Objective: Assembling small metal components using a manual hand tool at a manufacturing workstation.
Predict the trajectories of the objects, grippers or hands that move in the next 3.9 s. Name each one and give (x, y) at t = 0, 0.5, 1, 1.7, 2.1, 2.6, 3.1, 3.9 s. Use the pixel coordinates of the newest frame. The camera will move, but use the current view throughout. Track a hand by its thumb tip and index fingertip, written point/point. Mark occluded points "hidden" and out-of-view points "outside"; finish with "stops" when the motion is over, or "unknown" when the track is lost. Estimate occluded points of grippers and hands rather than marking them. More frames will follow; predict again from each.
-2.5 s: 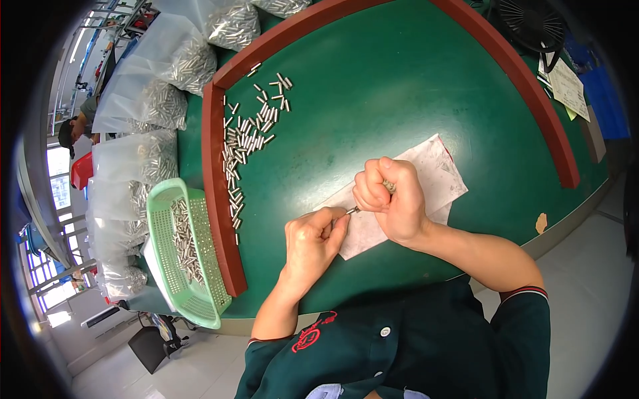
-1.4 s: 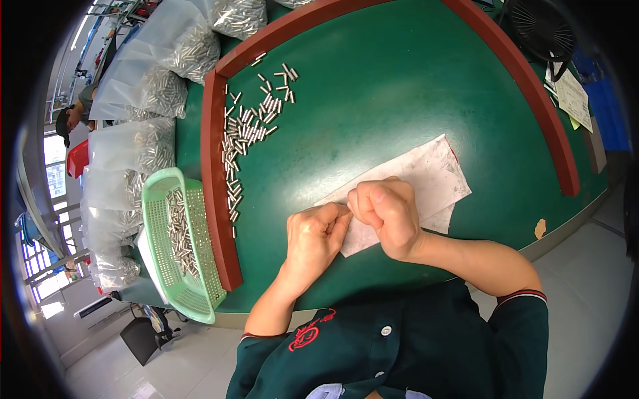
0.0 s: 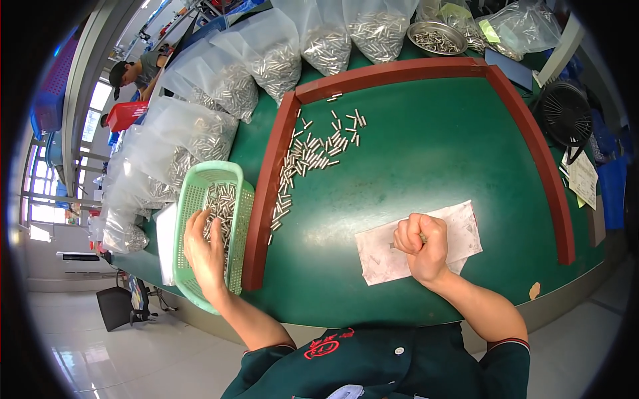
small metal pin: hidden hidden (392, 243) (390, 244) (383, 240) (388, 245) (380, 233) hidden
left hand: (209, 221)/(203, 212) (332, 167)/(331, 162) (384, 247)/(384, 243) (383, 248)/(382, 244) (382, 248)/(383, 243) (384, 248)/(384, 241) (375, 233)/(378, 229) (330, 179)/(326, 178)

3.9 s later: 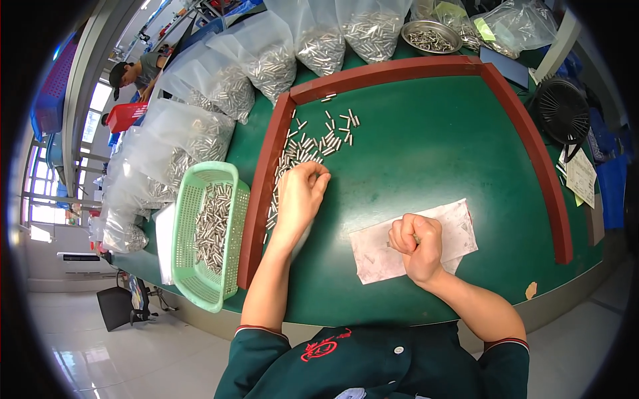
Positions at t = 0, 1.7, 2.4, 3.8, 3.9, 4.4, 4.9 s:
small metal hand tool: (405, 242) (409, 238) (407, 236) (410, 233) (410, 230) (415, 229) (414, 226)
left hand: (323, 179)/(319, 177) (322, 226)/(335, 202) (284, 237)/(288, 221) (270, 303)/(272, 288) (258, 319)/(258, 306) (252, 329)/(254, 325) (236, 324)/(249, 325)
right hand: (411, 221)/(414, 248) (423, 208)/(422, 239) (426, 206)/(424, 238) (428, 198)/(428, 232) (429, 197)/(430, 231) (433, 196)/(436, 227) (430, 194)/(435, 225)

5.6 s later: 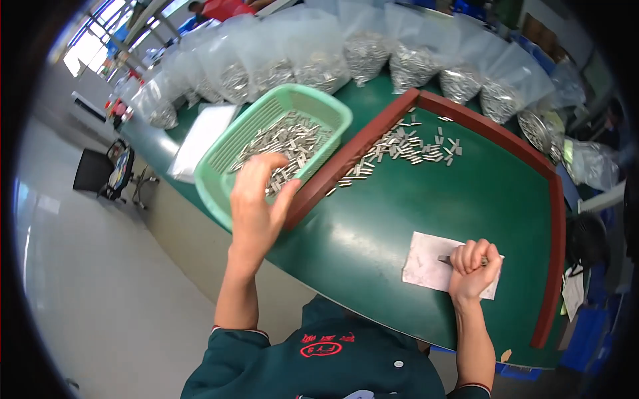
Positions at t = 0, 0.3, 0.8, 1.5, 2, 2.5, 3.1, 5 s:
pile of small metal pins: (398, 149) (398, 149) (389, 145) (389, 146) (386, 139) (385, 150) (381, 152) (409, 170)
left hand: (293, 183)/(283, 168) (438, 173)/(439, 157) (446, 154)/(445, 150) (398, 180)/(400, 173) (450, 142)/(447, 130) (435, 137)/(431, 122) (427, 135)/(418, 121) (414, 191)/(396, 156)
right hand: (490, 241)/(473, 266) (482, 243)/(466, 267) (474, 245)/(461, 268) (478, 246)/(464, 269) (472, 246)/(462, 268) unknown

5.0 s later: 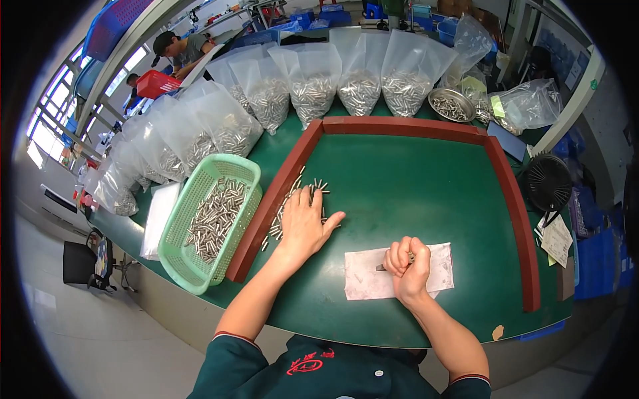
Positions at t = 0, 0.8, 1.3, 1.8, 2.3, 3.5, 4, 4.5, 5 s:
pile of small metal pins: (301, 204) (292, 221) (293, 229) stops
left hand: (338, 213)/(313, 188) (319, 228)/(315, 215) (353, 174)/(353, 164) (350, 230)/(350, 225) (336, 186)/(338, 181) (325, 248)/(333, 240) (343, 255)/(349, 248) (353, 283)/(351, 274) (358, 278)/(360, 272)
right hand: (411, 237)/(405, 264) (410, 238)/(404, 266) (405, 245)/(398, 273) (400, 247)/(396, 274) (402, 246)/(397, 272) (403, 245)/(400, 271) (401, 246)/(400, 270) (402, 243)/(401, 269) (407, 247)/(404, 273)

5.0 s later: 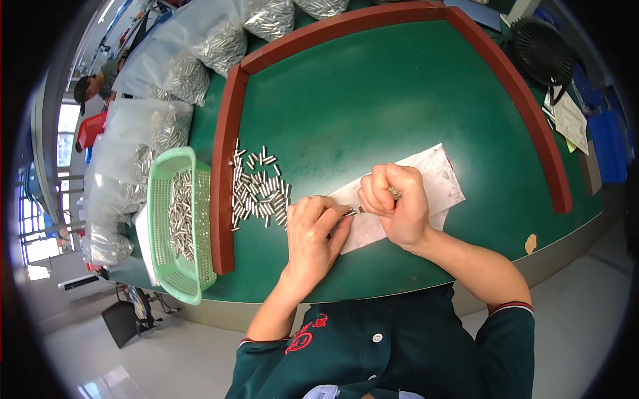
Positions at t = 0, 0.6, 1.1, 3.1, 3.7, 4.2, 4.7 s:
few small metal pins: (351, 212) (349, 213) (351, 213) (341, 202) (335, 194) hidden hidden
left hand: (344, 220)/(343, 212) (341, 222)/(341, 214) (343, 221)/(342, 214) (339, 207)/(340, 198) (327, 194)/(342, 188) (275, 176)/(291, 197) (319, 218)/(301, 220)

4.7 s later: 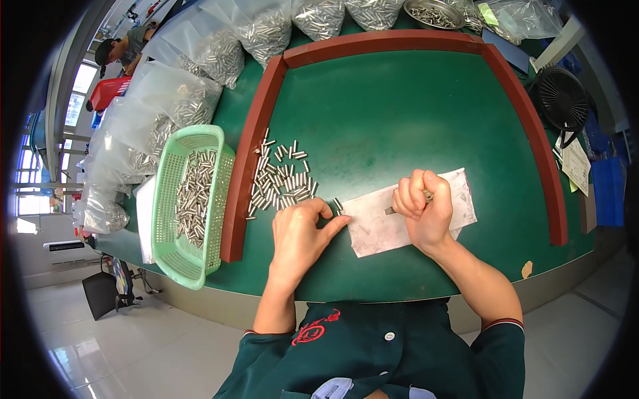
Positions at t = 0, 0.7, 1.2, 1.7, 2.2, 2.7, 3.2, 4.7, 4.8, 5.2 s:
small metal hand tool: (408, 203) (408, 206) (410, 209) (408, 210) (402, 212) (417, 205) (414, 203) (406, 212) (405, 212) (397, 217)
small metal pin: hidden (359, 226) (376, 221) (376, 222) (375, 224) (361, 217) (334, 221) hidden hidden hidden
left hand: (341, 220)/(323, 218) (354, 230)/(352, 228) (367, 228)/(363, 226) (367, 227)/(364, 225) (368, 227)/(365, 228) (358, 218)/(359, 214) (322, 194)/(345, 202) (365, 224)/(361, 222) stops
right hand: (421, 176)/(421, 206) (417, 179)/(419, 209) (416, 180)/(416, 214) (414, 181)/(414, 215) (408, 193)/(408, 226) (434, 169)/(430, 207) (427, 170)/(426, 204) (411, 184)/(413, 216) (411, 185)/(414, 217) (403, 197)/(402, 231)

